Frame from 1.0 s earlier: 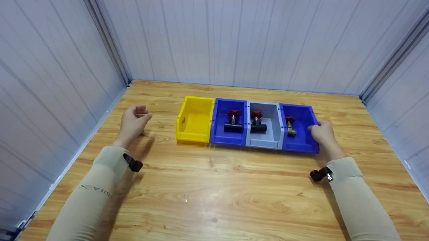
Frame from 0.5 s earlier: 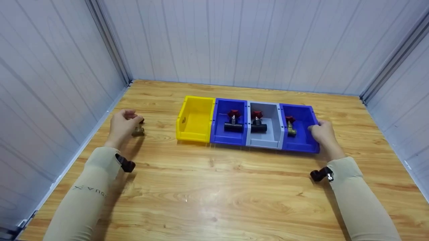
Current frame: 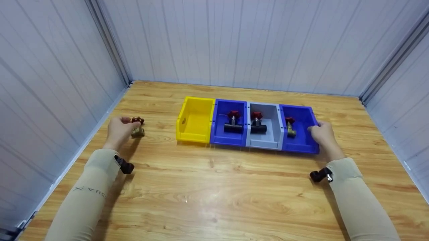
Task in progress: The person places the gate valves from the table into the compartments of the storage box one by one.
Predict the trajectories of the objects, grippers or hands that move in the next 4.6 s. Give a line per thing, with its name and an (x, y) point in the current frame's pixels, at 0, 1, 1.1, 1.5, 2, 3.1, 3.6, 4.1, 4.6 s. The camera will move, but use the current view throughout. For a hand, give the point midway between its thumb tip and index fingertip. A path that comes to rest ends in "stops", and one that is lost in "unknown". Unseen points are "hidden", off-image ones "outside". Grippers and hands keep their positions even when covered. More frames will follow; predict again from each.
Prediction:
brass gate valve with red handwheel: (138, 127) (139, 126) (138, 126) (138, 125) (138, 123) (147, 114) (153, 111) (156, 108) (161, 105)
left hand: (133, 119) (140, 128) (140, 128) (140, 130) (143, 128) (150, 116) (156, 114) (159, 111) (164, 107)

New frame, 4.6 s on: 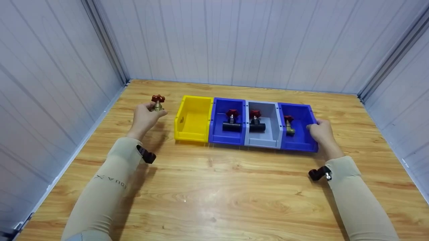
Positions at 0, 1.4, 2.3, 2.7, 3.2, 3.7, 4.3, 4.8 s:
brass gate valve with red handwheel: (158, 104) (176, 97) (191, 100) (196, 103) (199, 105) (200, 108) (199, 114) (200, 115)
left hand: (162, 106) (179, 100) (193, 102) (198, 105) (200, 106) (201, 110) (202, 118) (202, 120)

